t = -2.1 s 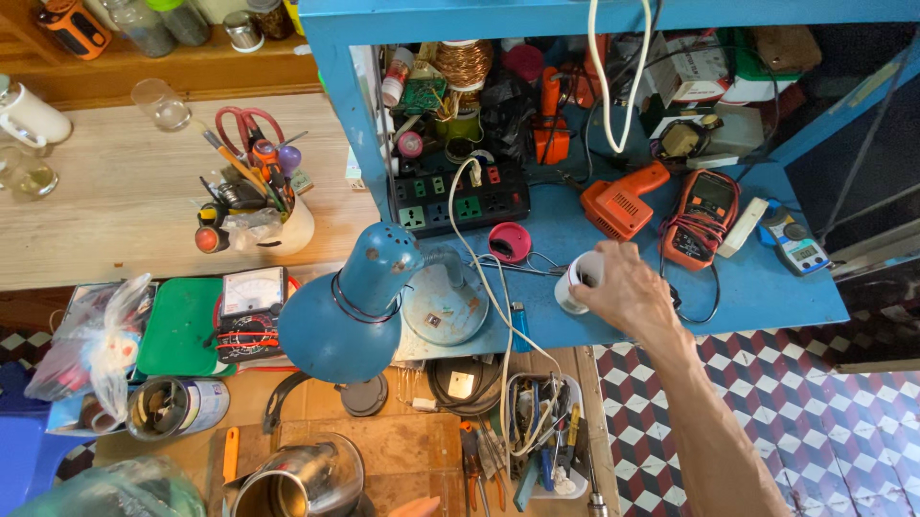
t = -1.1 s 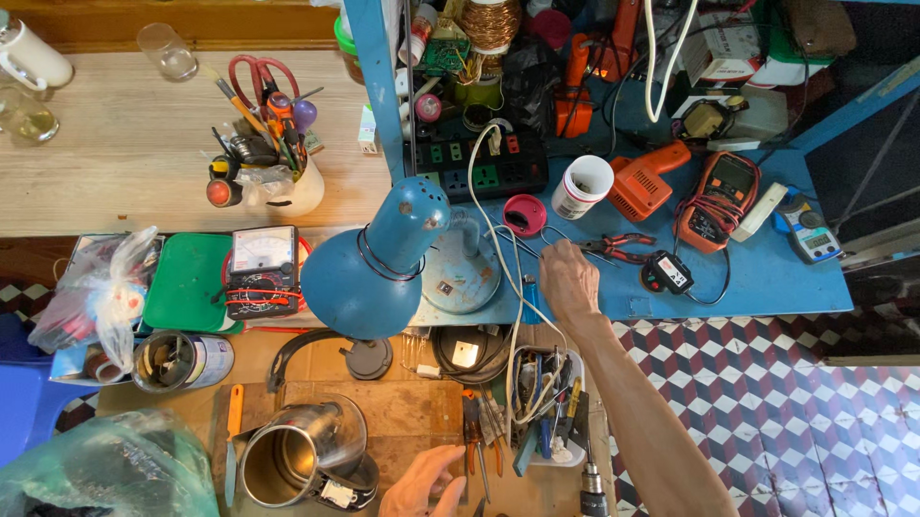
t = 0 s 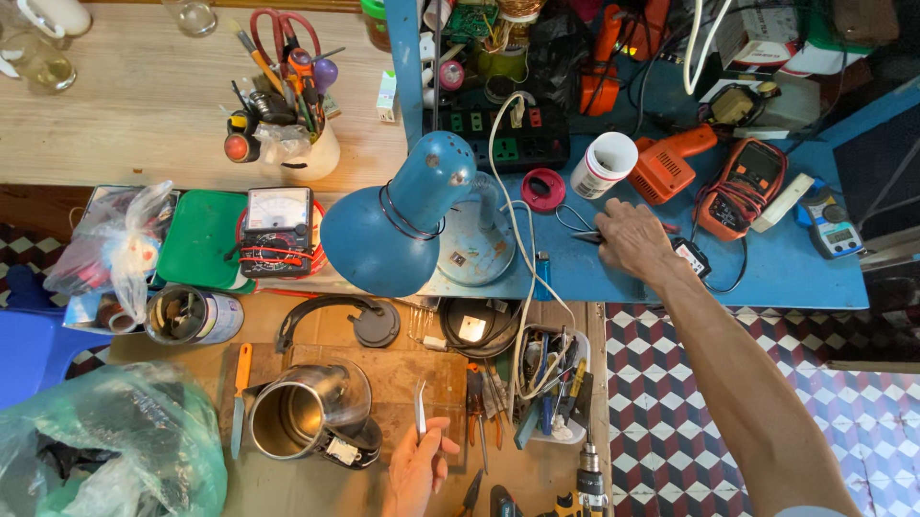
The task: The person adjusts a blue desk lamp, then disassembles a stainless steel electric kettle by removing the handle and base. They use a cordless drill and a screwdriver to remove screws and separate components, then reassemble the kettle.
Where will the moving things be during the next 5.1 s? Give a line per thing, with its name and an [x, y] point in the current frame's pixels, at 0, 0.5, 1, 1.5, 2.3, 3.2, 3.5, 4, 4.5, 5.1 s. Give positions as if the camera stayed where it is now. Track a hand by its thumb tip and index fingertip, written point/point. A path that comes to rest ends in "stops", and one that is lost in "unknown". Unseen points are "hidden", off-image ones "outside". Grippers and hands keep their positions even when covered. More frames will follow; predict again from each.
curved metal tweezers: [420, 411] [421, 417] [465, 423] [478, 432] [504, 442] stops
red-handled pliers with a loop of wire: [592, 236] [591, 224] [500, 471] [486, 496] [473, 440] stops
dark teal utility knife: [528, 422] [528, 422] [528, 422] [528, 422] [528, 422] [530, 413] [527, 423] [556, 391] [571, 368] [571, 368]
white power cord: [530, 273] [530, 273] [530, 273] [530, 273] [530, 273] [530, 273] [530, 273] [530, 273] [508, 293] [514, 301]
yellow and black cordless drill: [578, 495] [578, 495] [578, 495] [578, 495] [578, 495] [578, 495] [578, 495] [578, 495] [578, 495] outside
left hand: [434, 429]/[445, 421] [433, 444]/[446, 436] [460, 457]/[473, 474] [478, 461]/[481, 444] outside/[412, 510] [527, 422]/[518, 427] [514, 445]/[511, 451] [545, 420]/[544, 420] [500, 361]/[486, 357] outside
right hand: [607, 244]/[607, 231] [606, 224]/[595, 213] [513, 471]/[496, 449] [493, 489]/[508, 475] outside outside outside outside/[595, 512] outside outside/[600, 501]

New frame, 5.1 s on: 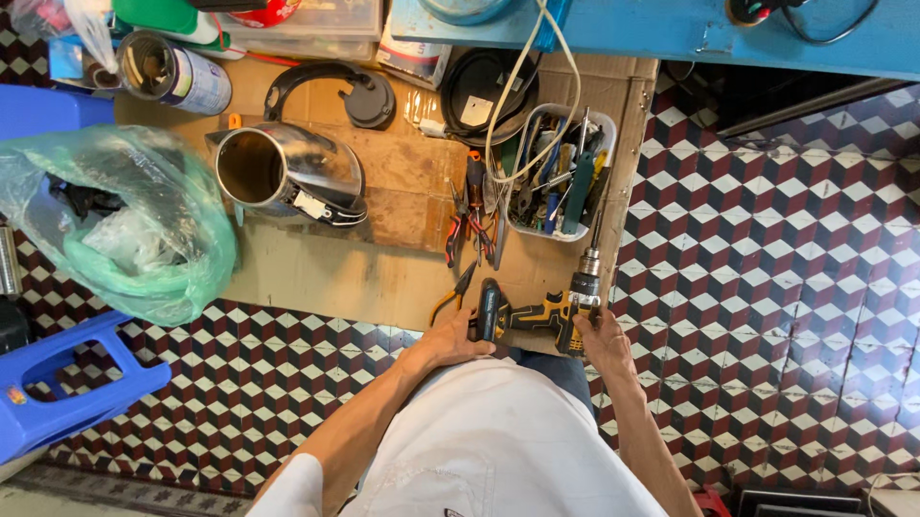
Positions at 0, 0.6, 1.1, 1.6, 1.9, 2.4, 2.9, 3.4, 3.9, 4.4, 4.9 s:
clear plastic tub of tools: [561, 172] [561, 167] [587, 139] [569, 146] stops
round black kettle base: [486, 98] [486, 98] [486, 98] [486, 98] [486, 98] [480, 80] [489, 59] [482, 63] stops
left hand: [487, 345]/[471, 311] [458, 306]/[446, 273] [464, 326]/[449, 285] [461, 313]/[448, 282] [453, 175]/[455, 170] [485, 111]/[502, 124] [500, 65]/[507, 86] [430, 189]/[433, 178] [378, 324]/[382, 308] [338, 305]/[348, 289] [350, 283]/[366, 273]
right hand: [579, 313]/[599, 302] [569, 224]/[566, 226] [587, 203]/[585, 204] [578, 206]/[577, 205] [577, 205]/[576, 208] [609, 301]/[614, 297] [615, 314]/[615, 309] [592, 314]/[593, 303] [524, 279]/[523, 265] [491, 213]/[503, 208] [509, 229]/[513, 227]

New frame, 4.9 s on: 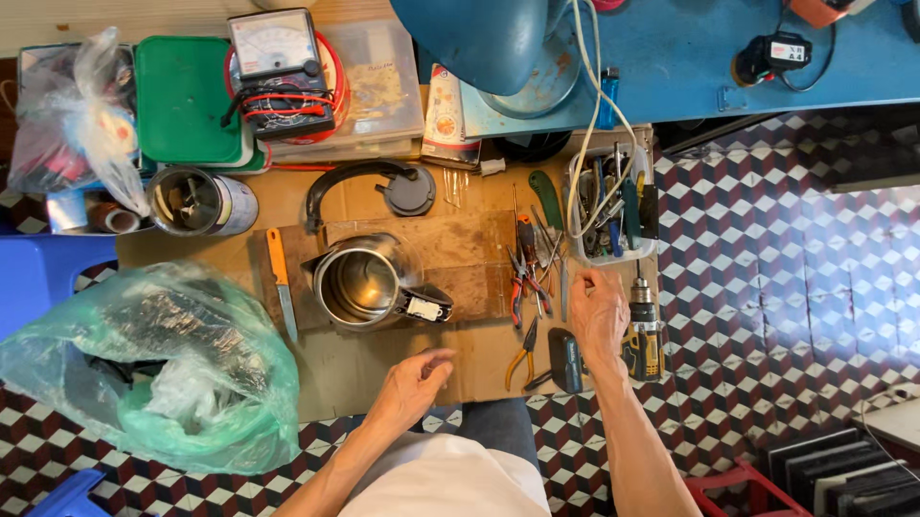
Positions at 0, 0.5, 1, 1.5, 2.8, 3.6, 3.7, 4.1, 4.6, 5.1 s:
small piece of sandpaper: hidden hidden [563, 262] [544, 263] [555, 292] [666, 200] [644, 218] [676, 221] [648, 235] [667, 249]
left hand: [447, 368]/[451, 353] [456, 366]/[457, 354] [553, 272]/[544, 253] [536, 255]/[531, 261] [546, 293]/[550, 264] [508, 327]/[497, 303] [508, 326]/[499, 305] [525, 321]/[521, 300] [521, 328]/[518, 307] [598, 298]/[595, 274]
right hand: [576, 279]/[577, 277] [544, 267]/[549, 261] [581, 286]/[576, 283] [597, 280]/[552, 286] [580, 277]/[568, 264] [671, 210]/[667, 191] [647, 225]/[644, 207] [678, 219]/[689, 209] [673, 223]/[674, 219] [677, 257]/[688, 250]

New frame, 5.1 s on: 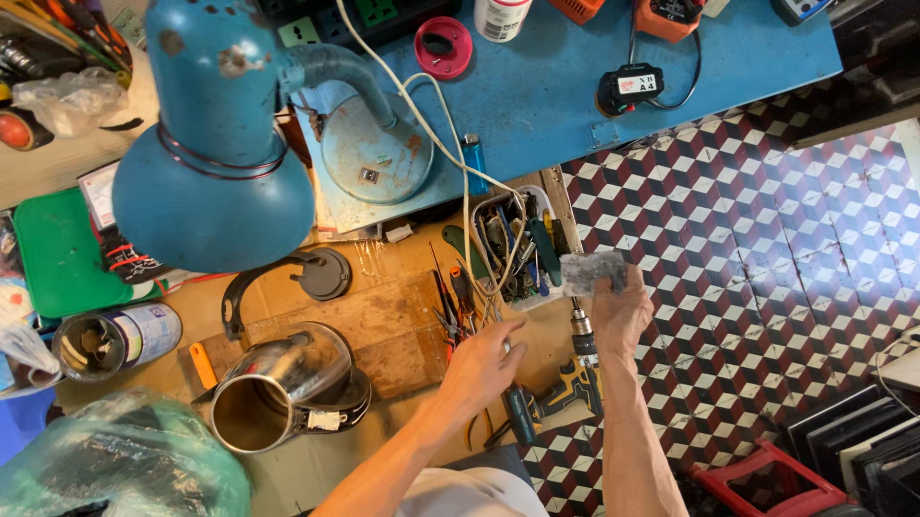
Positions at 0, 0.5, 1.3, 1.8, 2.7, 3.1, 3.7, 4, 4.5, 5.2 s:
small piece of sandpaper: [592, 273] [578, 245] [557, 226] [553, 228] [568, 227] stops
stainless steel electric kettle: [285, 386] [285, 386] [285, 386] [285, 386] [285, 386] [285, 386] [277, 373] [265, 378] [251, 390] [284, 370]
left hand: [518, 349]/[515, 321] [534, 277]/[563, 244] [526, 278]/[560, 248] [523, 281]/[559, 248] [441, 416]/[447, 388] [256, 440]/[234, 417] [328, 398]/[304, 381] [289, 398]/[281, 387] [269, 401]/[265, 387] [309, 380]/[304, 381]
right hand: [603, 281]/[613, 270] [577, 253]/[582, 249] [569, 235]/[572, 237] [564, 241]/[569, 244] [529, 259]/[534, 244] [373, 402]/[371, 354] [384, 375]/[383, 366] [359, 393]/[363, 361] [328, 401]/[339, 357] [360, 395]/[377, 345]

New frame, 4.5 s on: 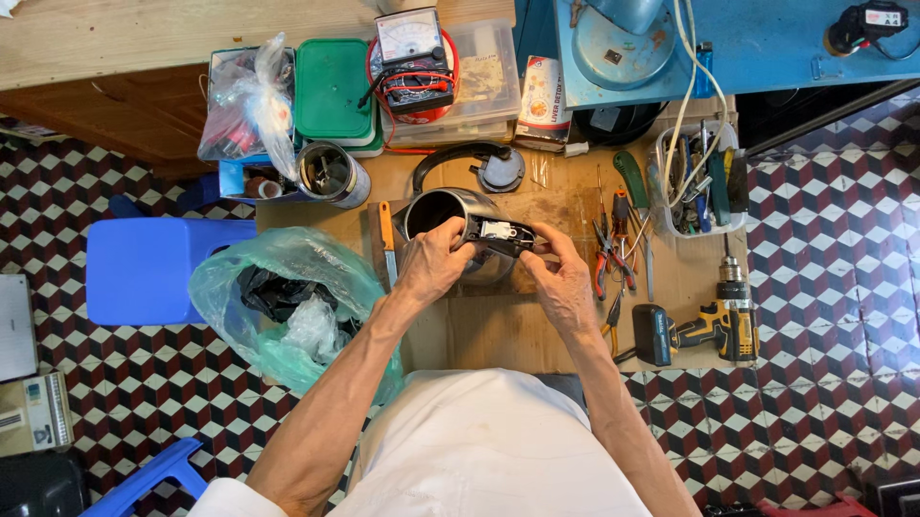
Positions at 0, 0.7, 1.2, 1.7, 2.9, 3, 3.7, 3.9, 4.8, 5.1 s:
stainless steel electric kettle: [460, 234] [478, 233] [478, 232] [477, 232] [480, 237] [480, 234] [483, 226] [488, 213] [485, 206] [476, 213]
left hand: [478, 243]/[470, 236] [508, 238]/[492, 247] [516, 235]/[496, 247] [534, 241]/[504, 245] [532, 246]/[493, 255] [525, 237]/[494, 253] [476, 194]/[464, 222] [458, 180]/[451, 206] [439, 162]/[448, 184] [417, 170]/[429, 190]
right hand: [525, 258]/[537, 225] [536, 273]/[554, 236] [534, 275]/[553, 237] [533, 279]/[549, 240] [534, 287]/[551, 248] [534, 286]/[550, 248] [531, 265]/[549, 221] [547, 246]/[564, 203] [544, 217]/[550, 188] [546, 209]/[547, 185]

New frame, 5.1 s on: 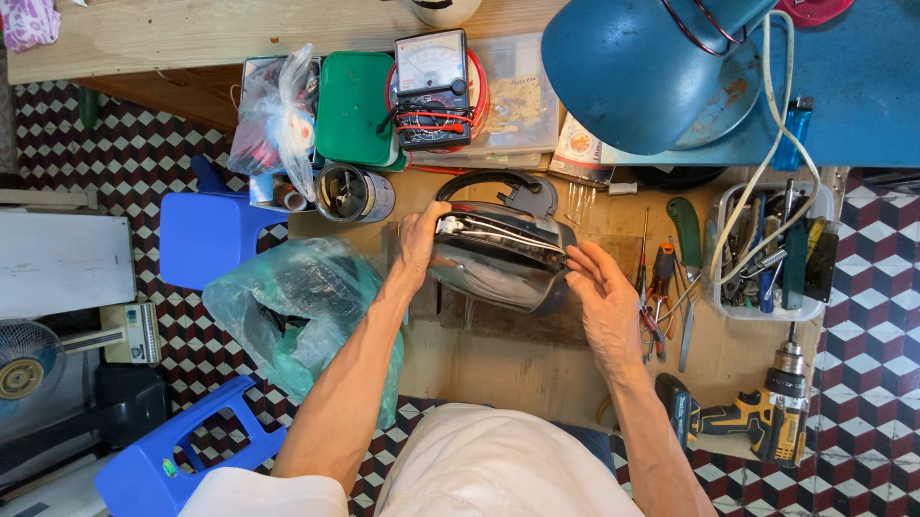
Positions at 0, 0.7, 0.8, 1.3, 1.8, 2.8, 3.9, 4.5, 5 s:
stainless steel electric kettle: [496, 257] [479, 264] [480, 264] [500, 263] [503, 268] [510, 268] [491, 269] stops
left hand: [438, 204]/[451, 222] [414, 220]/[429, 233] [416, 220]/[430, 234] [463, 225]/[457, 252] [539, 284]/[521, 295] [549, 317]/[529, 301] [502, 389]/[483, 357] [549, 365]/[535, 339] [555, 348]/[545, 326]
right hand: [570, 274]/[580, 240] [549, 275]/[557, 245] [551, 277]/[561, 247] [584, 289]/[584, 269] [583, 332]/[582, 312] [671, 448]/[668, 421] [645, 254]/[642, 255] [640, 238]/[651, 236] [792, 426]/[759, 431]

